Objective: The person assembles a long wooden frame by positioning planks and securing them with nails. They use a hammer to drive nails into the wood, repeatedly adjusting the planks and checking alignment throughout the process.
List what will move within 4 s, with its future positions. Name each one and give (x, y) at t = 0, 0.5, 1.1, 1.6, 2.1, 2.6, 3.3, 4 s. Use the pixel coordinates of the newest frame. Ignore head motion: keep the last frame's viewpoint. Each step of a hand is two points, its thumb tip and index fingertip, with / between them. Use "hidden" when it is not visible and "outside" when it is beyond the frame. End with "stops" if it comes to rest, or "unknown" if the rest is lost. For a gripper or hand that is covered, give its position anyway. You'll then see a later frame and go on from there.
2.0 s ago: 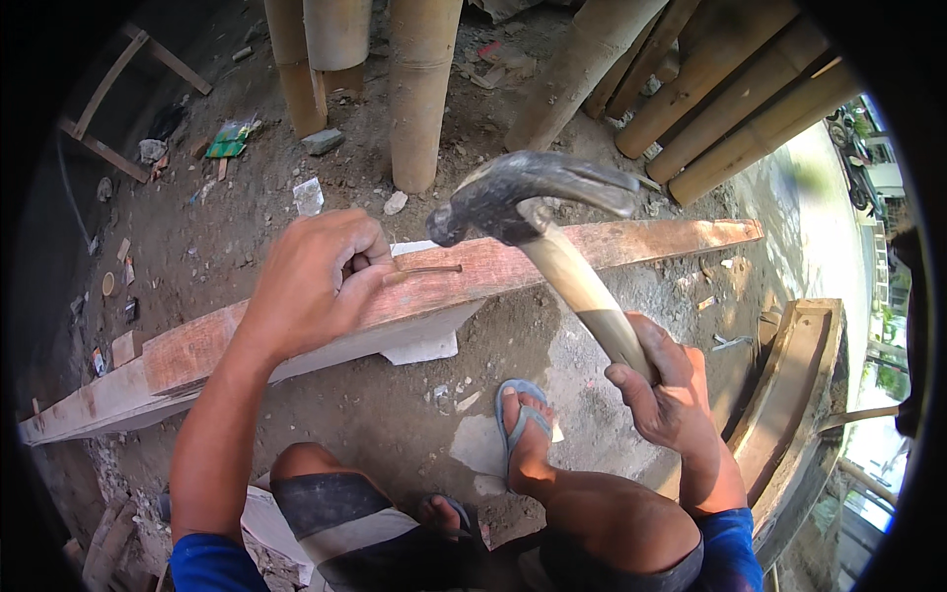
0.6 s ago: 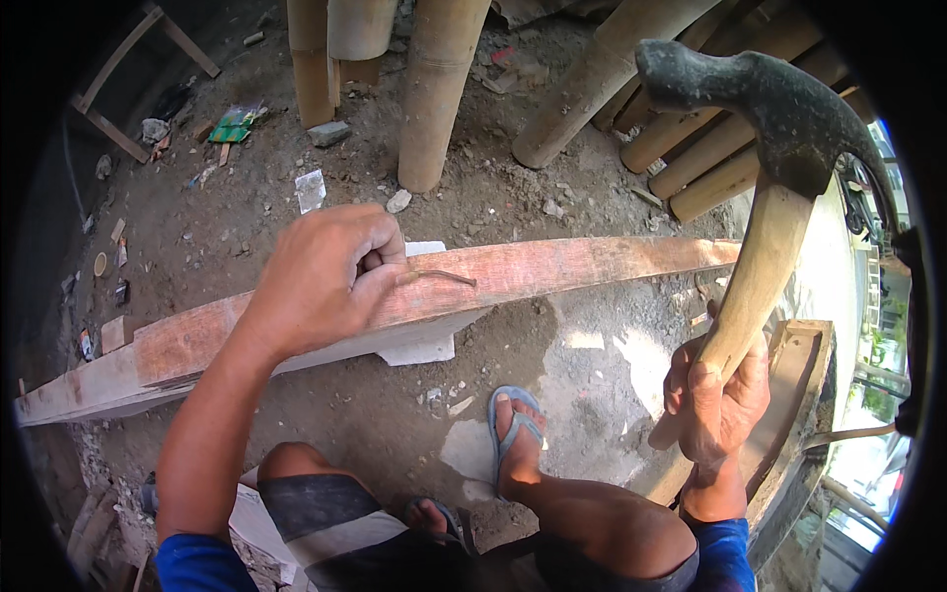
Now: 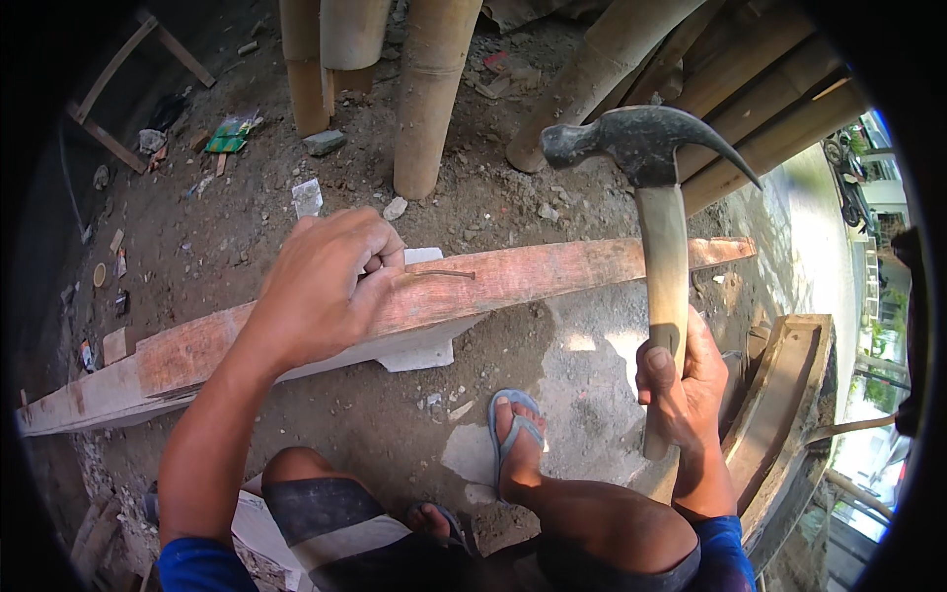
claw hammer with wooden handle: (661, 222) (536, 295) (648, 273) (580, 270) (534, 297) (476, 148) (573, 192) (514, 314)
bent rusty nail: (440, 272) (433, 286) (439, 284) (446, 286) (422, 286) (429, 285) (393, 264) (431, 257)
left hand: (385, 282)/(379, 275) (384, 291)/(376, 281) (386, 287)/(378, 277) (387, 287)/(384, 279) (391, 293)/(387, 281) (389, 281)/(382, 272) (384, 251)/(388, 246) (411, 252)/(422, 246)
right hand: (649, 349)/(656, 300) (601, 390)/(604, 336) (611, 385)/(622, 332) (604, 384)/(615, 337) (582, 391)/(592, 347) (471, 294)/(502, 241) (551, 320)/(565, 290) (539, 404)/(563, 387)

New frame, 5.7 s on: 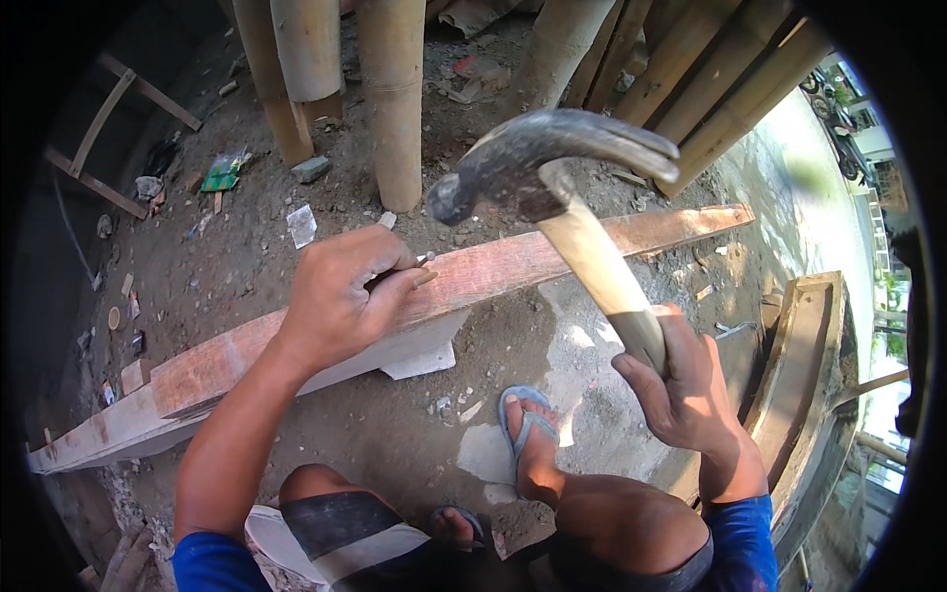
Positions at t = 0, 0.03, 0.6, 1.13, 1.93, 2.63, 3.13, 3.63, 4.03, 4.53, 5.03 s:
claw hammer with wooden handle: (577, 237) (621, 209) (546, 280) (540, 280) (531, 283) (534, 283) (536, 279) (521, 254) (470, 247) (489, 237) (311, 207)
bent rusty nail: (419, 262) (418, 261) (422, 260) (371, 251) (386, 278) (404, 296) (391, 278) (381, 279) stops
left hand: (412, 276)/(400, 271) (412, 276)/(401, 271) (395, 279)/(408, 262) (367, 236)/(374, 230) (349, 308)/(358, 292) (361, 315)/(361, 303) (359, 335)/(362, 298) (365, 336)/(362, 294) (365, 337)/(361, 296) (362, 333)/(359, 293) (359, 328)/(357, 290)
right hand: (623, 359)/(642, 321) (637, 349)/(659, 315) (575, 376)/(588, 346) (558, 373)/(578, 339) (549, 372)/(570, 353) (551, 369)/(566, 342) (549, 365)/(571, 340) (551, 351)/(568, 323) (551, 332)/(562, 309) (545, 339)/(563, 319) (405, 262)/(398, 226)

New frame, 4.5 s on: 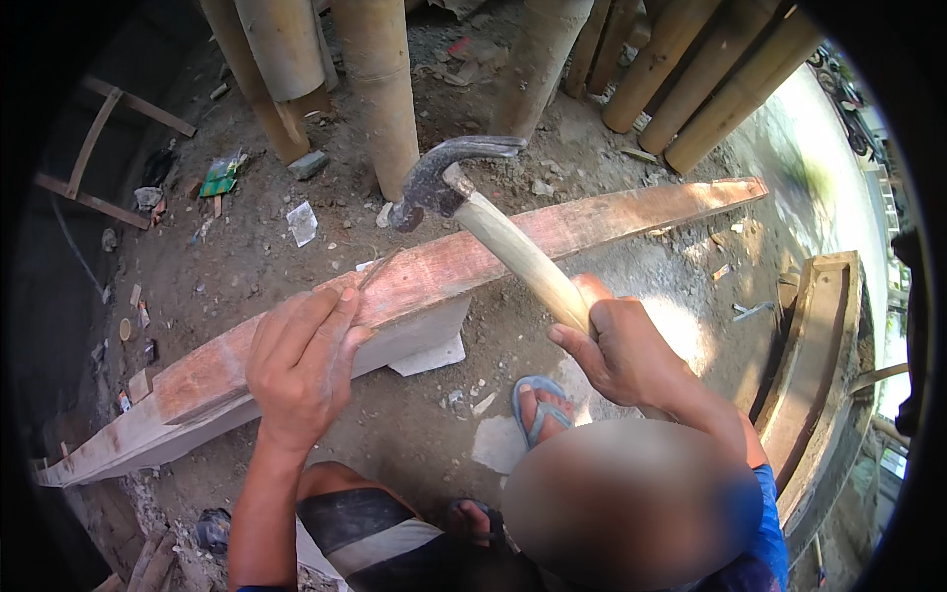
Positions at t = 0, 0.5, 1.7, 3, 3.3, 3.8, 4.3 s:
claw hammer with wooden handle: (488, 225) (296, 208) (511, 237) (645, 124) (500, 253) (537, 258) (522, 256)
bent rusty nail: (376, 271) (372, 270) (391, 273) (392, 272) (388, 278) (385, 253) (399, 245)
left hand: (359, 334)/(352, 293) (356, 329)/(349, 291) (366, 329)/(357, 297) (369, 320)/(358, 297) (366, 317)/(356, 298) (340, 277)/(339, 268) (378, 253)/(381, 243)
right hand: (553, 332)/(572, 309) (400, 257)/(390, 220) (599, 361)/(610, 325) (602, 350)/(623, 311) (562, 348)/(587, 327) (559, 352)/(583, 336) (550, 346)/(574, 332)

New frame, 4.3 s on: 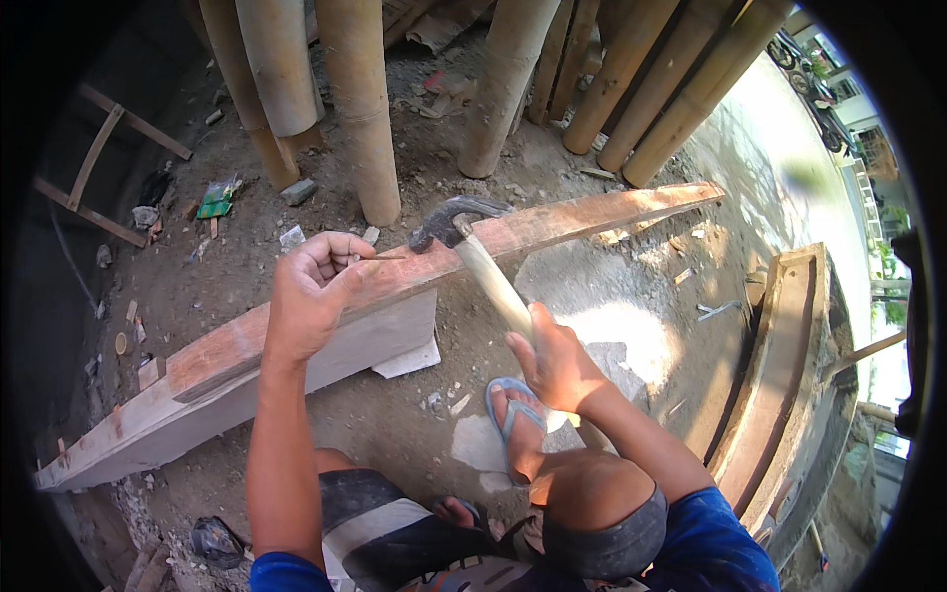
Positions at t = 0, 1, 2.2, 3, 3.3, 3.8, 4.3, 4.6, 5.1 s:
claw hammer with wooden handle: (482, 266) (483, 266) (629, 108) (566, 171) (523, 259) (518, 265) (520, 272) (527, 260) (495, 223)
bent rusty nail: (380, 258) (383, 253) (404, 247) (394, 250) (394, 266) (386, 281) (392, 255) (396, 247) (402, 246)
left hand: (364, 263)/(367, 256) (371, 235)/(370, 236) (405, 255)/(398, 249) (405, 256)/(396, 255) (406, 266)/(399, 257) (398, 263)/(394, 261) (389, 252)/(382, 255) (396, 254)/(385, 253) (397, 256)/(394, 248)
right hand: (509, 340)/(530, 329) (503, 339)/(527, 327) (646, 356)/(670, 305) (613, 351)/(630, 319) (568, 364)/(585, 343) (560, 364)/(578, 342) (560, 369)/(577, 344) (573, 363)/(588, 340) (582, 368)/(605, 332)

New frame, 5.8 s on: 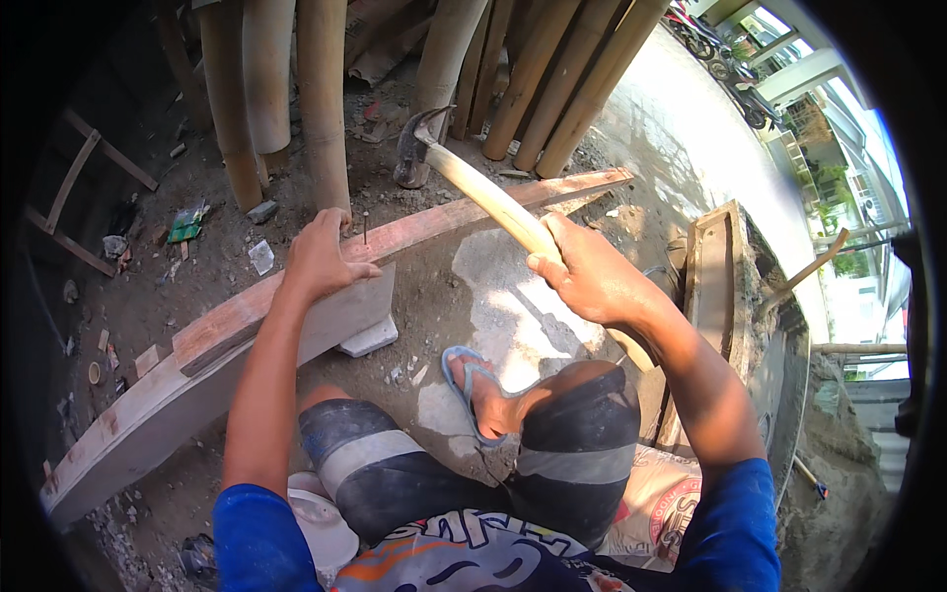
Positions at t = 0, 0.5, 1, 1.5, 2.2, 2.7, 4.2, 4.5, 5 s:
claw hammer with wooden handle: (466, 179) (767, 103) (475, 226) (469, 322) (522, 286) (435, 258) (808, 192) (425, 285) (442, 294)
left hand: (359, 268)/(340, 230) (340, 304)/(309, 272) stops
right hand: (532, 263)/(545, 246) (659, 267)/(656, 215) (492, 353)/(504, 339) (441, 351)/(451, 361) (471, 355)/(487, 352) (480, 321)/(497, 303) unknown

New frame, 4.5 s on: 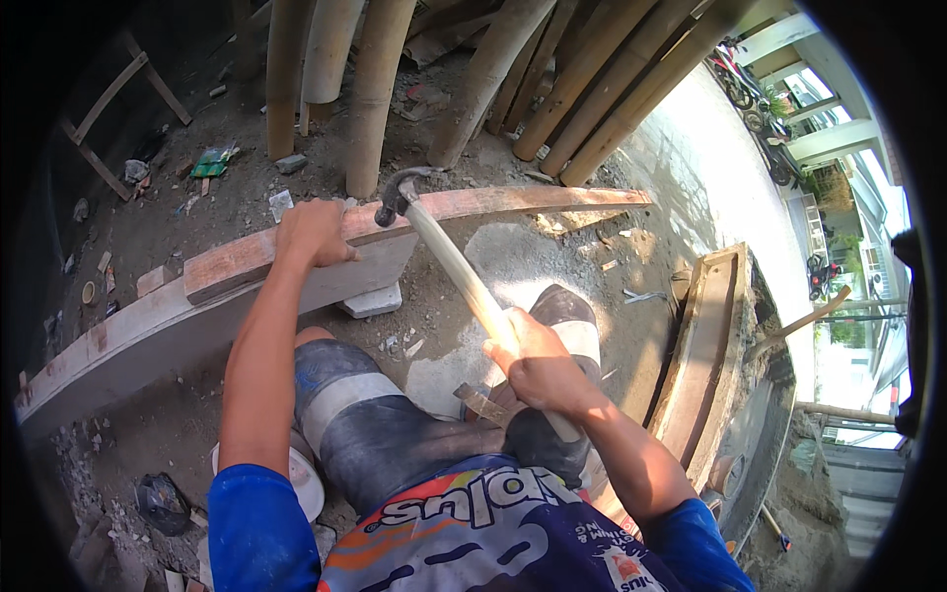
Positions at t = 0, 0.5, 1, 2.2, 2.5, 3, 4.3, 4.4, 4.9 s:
claw hammer with wooden handle: (444, 252) (459, 262) (755, 199) (500, 239) (478, 197) (423, 121) (435, 125) stops
left hand: (352, 259)/(331, 219) (353, 261)/(334, 224) (353, 260)/(332, 220) (361, 255)/(344, 201) (383, 267)/(357, 236) (383, 240)/(367, 213) (238, 508)/(246, 516) (237, 514)/(240, 518) (226, 509)/(219, 509)
right hand: (484, 336)/(494, 329) (465, 320)/(470, 307) (591, 218)/(597, 220) (492, 324)/(503, 328) (481, 266)/(492, 270) (425, 171)/(430, 173) (439, 179)/(450, 174) (442, 177)/(451, 172) (446, 176)/(454, 167)

